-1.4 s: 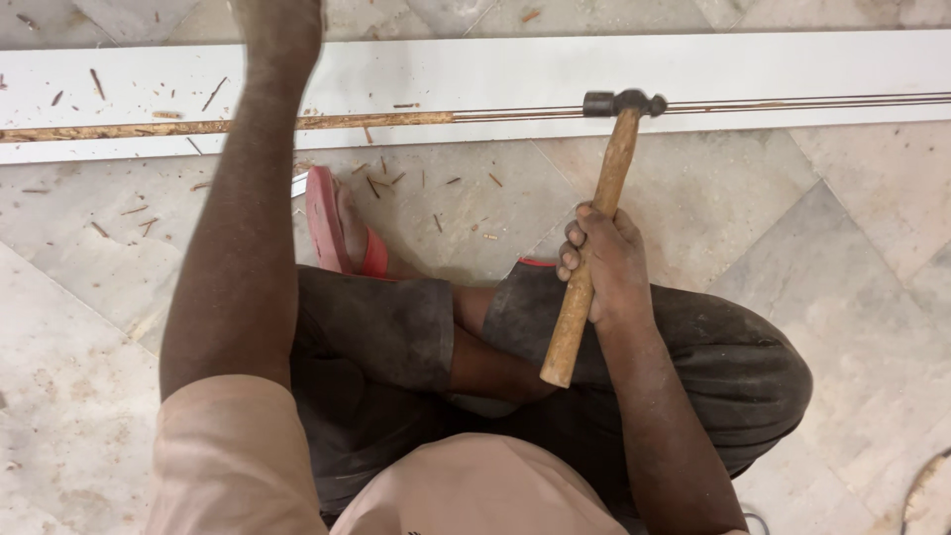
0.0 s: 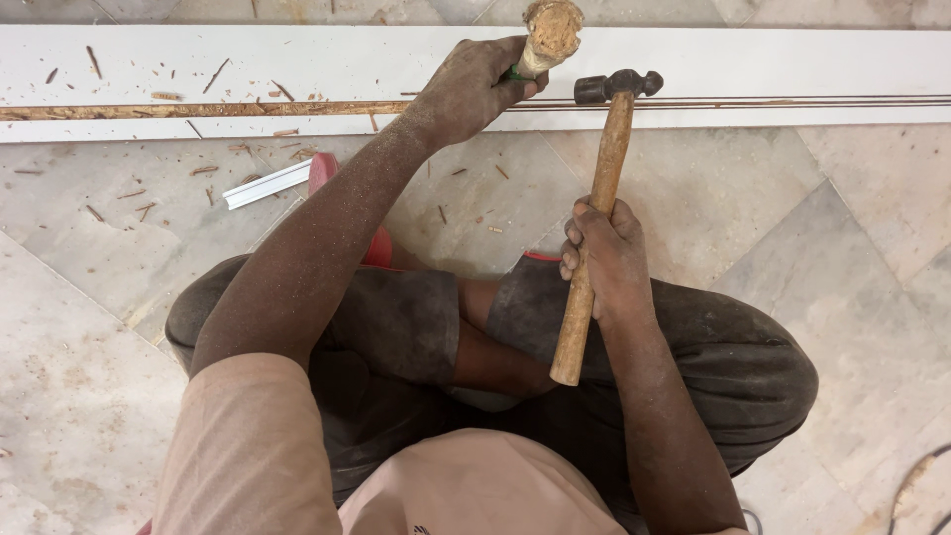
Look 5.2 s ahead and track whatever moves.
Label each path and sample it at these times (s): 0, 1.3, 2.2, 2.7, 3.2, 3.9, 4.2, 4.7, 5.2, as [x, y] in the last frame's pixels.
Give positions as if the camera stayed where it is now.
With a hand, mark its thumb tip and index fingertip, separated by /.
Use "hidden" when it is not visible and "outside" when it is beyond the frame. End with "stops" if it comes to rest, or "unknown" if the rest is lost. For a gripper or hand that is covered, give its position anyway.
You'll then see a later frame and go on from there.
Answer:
ball-peen hammer with wooden handle: [599, 213] [638, 198] [662, 197] [671, 194] [660, 188] [657, 202] [639, 208] [684, 204] [631, 201]
chisel with worn wooden handle and green band: [516, 71] [532, 80] [538, 87] [515, 34] [532, 75] [536, 98] [524, 87] [524, 94] [501, 84]
left hand: [537, 82]/[533, 70] [541, 91]/[529, 75] [540, 97]/[533, 77] [530, 46]/[516, 19] [540, 86]/[526, 69] [532, 112]/[537, 90] [520, 97]/[518, 84] [530, 103]/[529, 84] [504, 92]/[500, 80]
right hand: [581, 205]/[577, 209] [605, 231]/[602, 224] [635, 212]/[629, 211] [648, 206]/[643, 210] [634, 204]/[629, 206] [632, 202]/[626, 203] [622, 207]/[616, 208] [666, 201]/[658, 205] [607, 202]/[602, 204]

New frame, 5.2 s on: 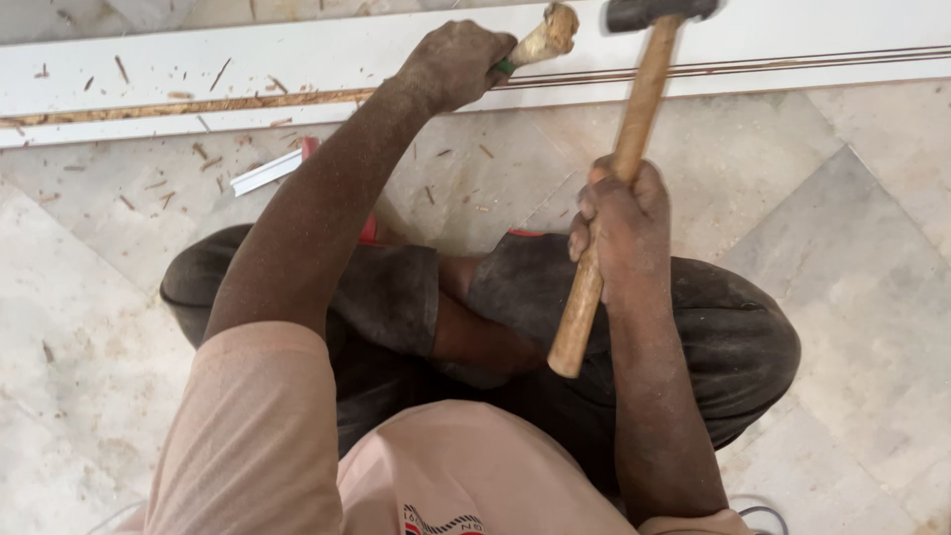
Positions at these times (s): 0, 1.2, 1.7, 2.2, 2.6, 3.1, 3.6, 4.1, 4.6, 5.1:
ball-peen hammer with wooden handle: [624, 171] [605, 167] [564, 181] [566, 185] [602, 160] [515, 207] [526, 174] [535, 185] [544, 203] [531, 195]
chisel with worn wooden handle and green band: [504, 65] [459, 72] [461, 73] [458, 80] [431, 73] [396, 63] [437, 70] [411, 66] [445, 64] [428, 90]
left hand: [506, 74]/[503, 61] [466, 82]/[462, 63] [470, 82]/[468, 67] [464, 92]/[458, 80] [436, 86]/[434, 71] [400, 75]/[401, 53] [425, 65]/[435, 63] [402, 67]/[408, 69] [435, 59]/[445, 46] [424, 87]/[433, 70]
right hand: [598, 173]/[595, 176] [579, 178]/[576, 178] [541, 190]/[543, 189] [541, 194]/[540, 195] [570, 178]/[569, 174] [497, 189]/[497, 191] [512, 167]/[512, 172] [513, 175]/[515, 181] [523, 180]/[522, 186] [515, 170]/[510, 182]

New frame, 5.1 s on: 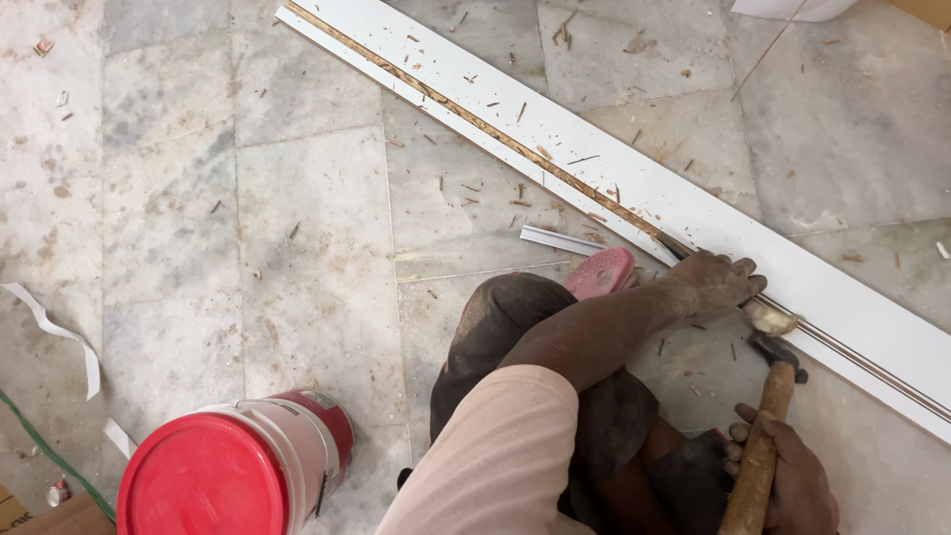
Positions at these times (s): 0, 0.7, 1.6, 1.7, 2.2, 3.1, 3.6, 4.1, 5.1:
ball-peen hammer with wooden handle: [761, 443] [753, 415] [856, 490] [865, 480] [832, 476] [832, 475] [833, 473] [885, 458] [890, 396]
chisel with worn wooden handle and green band: [731, 294] [661, 260] [819, 248] [818, 255] [800, 247] [804, 249] [805, 251] [800, 252] [788, 258]
left hand: [733, 292]/[748, 285] [654, 256]/[657, 246] [839, 270]/[821, 247] [835, 279]/[819, 257] [817, 267]/[804, 246] [817, 266]/[832, 224] [812, 263]/[832, 227] [810, 269]/[833, 231] [804, 271]/[826, 234]
right hand: [767, 415]/[740, 412] [759, 399]/[734, 392] [838, 477]/[837, 462] [836, 477]/[844, 460] [810, 469]/[817, 452] [810, 468]/[816, 450] [812, 466]/[818, 450] [851, 461]/[865, 436] [899, 437]/[913, 424]

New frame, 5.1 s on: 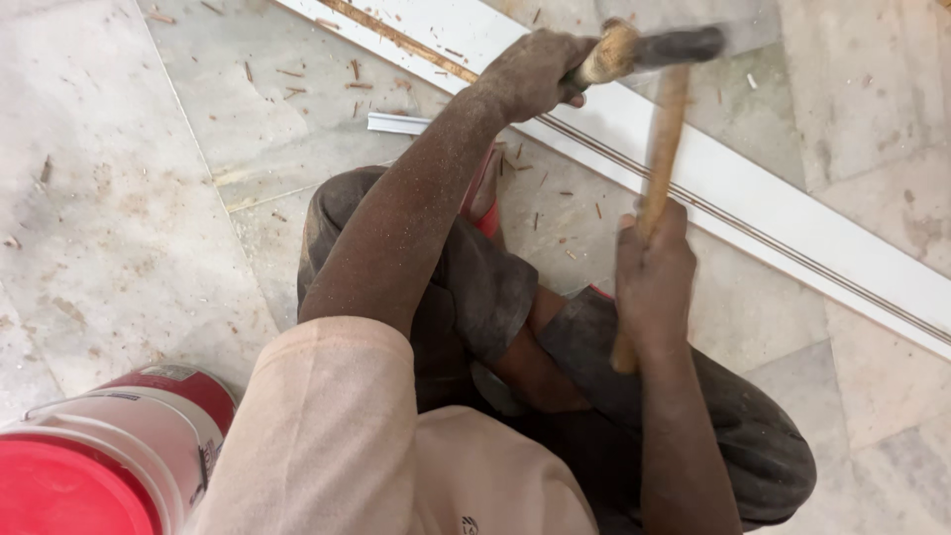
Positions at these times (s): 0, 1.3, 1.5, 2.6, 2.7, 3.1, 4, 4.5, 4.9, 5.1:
ball-peen hammer with wooden handle: [657, 193] [692, 199] [762, 217] [697, 211] [694, 210] [682, 219] [652, 204] [651, 195] [861, 329] [668, 199]
chisel with worn wooden handle and green band: [572, 79] [572, 91] [574, 98] [596, 86] [597, 83] [596, 75] [584, 82] [582, 85] stops
left hand: [586, 90]/[601, 46] [582, 106]/[593, 69] [581, 106]/[595, 80] [606, 97]/[616, 65] [607, 99]/[615, 61] [608, 90]/[611, 57] [600, 99]/[610, 45] [598, 105]/[609, 55] stops
right hand: [664, 227]/[673, 212] [656, 232]/[660, 229] [695, 241]/[699, 237] [657, 239]/[660, 230] [653, 240]/[656, 231] [644, 248]/[647, 236] [620, 232]/[622, 225] [622, 219]/[631, 209] [803, 248]/[834, 234] [642, 225]/[648, 221]

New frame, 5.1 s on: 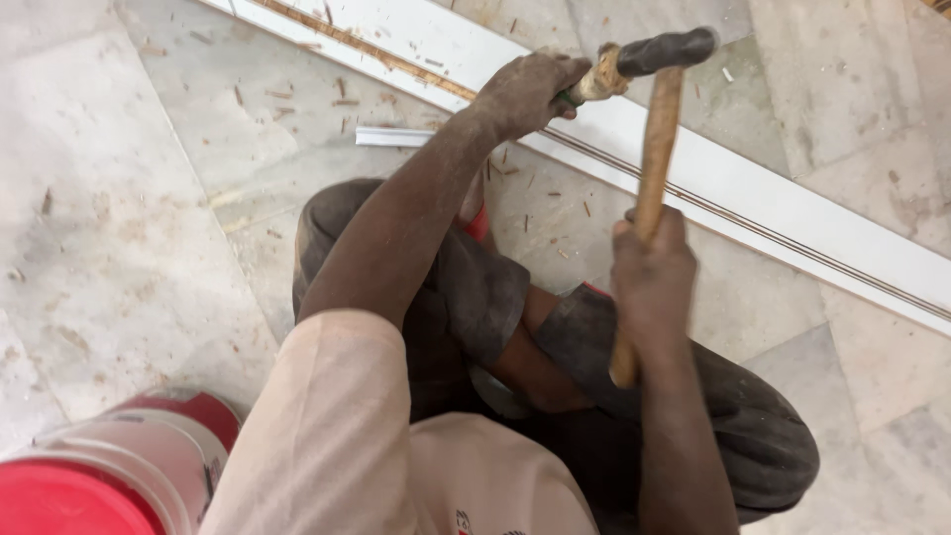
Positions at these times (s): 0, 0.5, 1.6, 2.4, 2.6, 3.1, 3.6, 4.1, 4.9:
ball-peen hammer with wooden handle: [651, 196] [660, 198] [680, 217] [686, 230] [666, 232] [628, 253] [632, 250] [617, 248] [684, 223]
chisel with worn wooden handle and green band: [568, 97] [559, 96] [562, 99] [570, 110] [566, 112] [553, 123] [548, 47] [557, 85] [562, 104]
left hand: [581, 113]/[589, 60] [572, 111]/[582, 61] [569, 120]/[583, 83] [568, 129]/[580, 100] [565, 132]/[576, 104] [549, 128]/[552, 118] [561, 66]/[559, 31] [566, 101]/[567, 73] [561, 121]/[572, 97]
right hand: [627, 223]/[633, 219] [642, 219]/[648, 218] [641, 247]/[641, 246] [636, 249]/[641, 244] [631, 252]/[634, 246] [613, 259]/[612, 254] [612, 253]/[612, 251] [597, 253]/[596, 252] [629, 243]/[630, 237]

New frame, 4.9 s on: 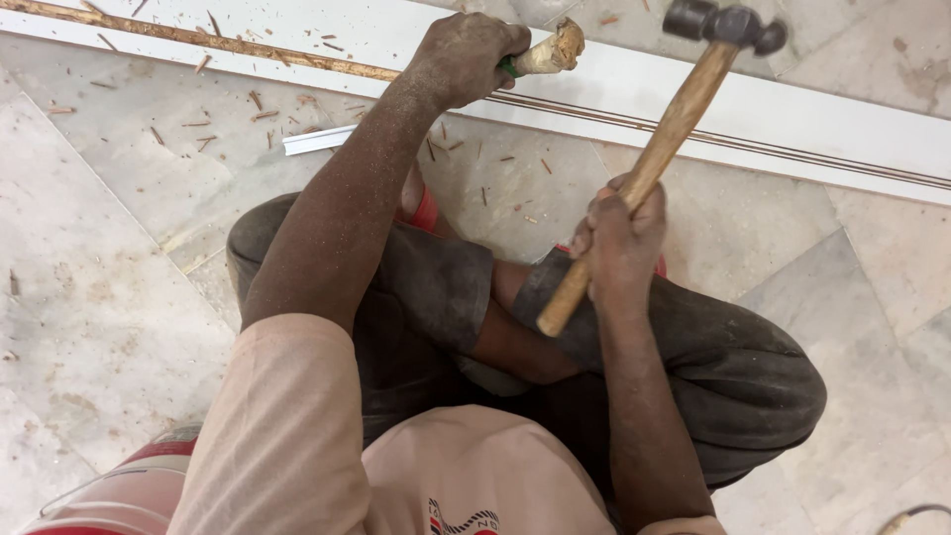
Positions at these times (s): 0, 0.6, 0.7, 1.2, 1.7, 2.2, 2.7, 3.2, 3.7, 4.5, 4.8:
ball-peen hammer with wooden handle: [649, 166] [607, 195] [649, 181] [629, 189] [670, 166] [633, 166] [573, 199] [594, 189] [591, 188] [583, 198] [582, 198]
chisel with worn wooden handle and green band: [508, 65] [484, 81] [484, 55] [494, 46] [496, 57] [498, 63] [457, 75] [500, 44] [499, 44] [506, 64] [493, 44]
left hand: [512, 83]/[517, 55] [486, 83]/[494, 67] [486, 67]/[489, 47] [502, 63]/[490, 39] [504, 73]/[504, 44] [503, 79]/[506, 52] [467, 72]/[470, 63] [516, 61]/[501, 34] [513, 61]/[504, 34] [517, 78]/[519, 40] [507, 61]/[496, 28]
right hand: [596, 200]/[596, 193] [588, 212]/[586, 204] [613, 206]/[615, 198] [601, 205]/[602, 204] [616, 195]/[619, 189] [588, 193]/[590, 187] [554, 213]/[553, 207] [570, 204]/[570, 198] [568, 206]/[568, 201] [561, 216]/[561, 206] [560, 219]/[561, 209]

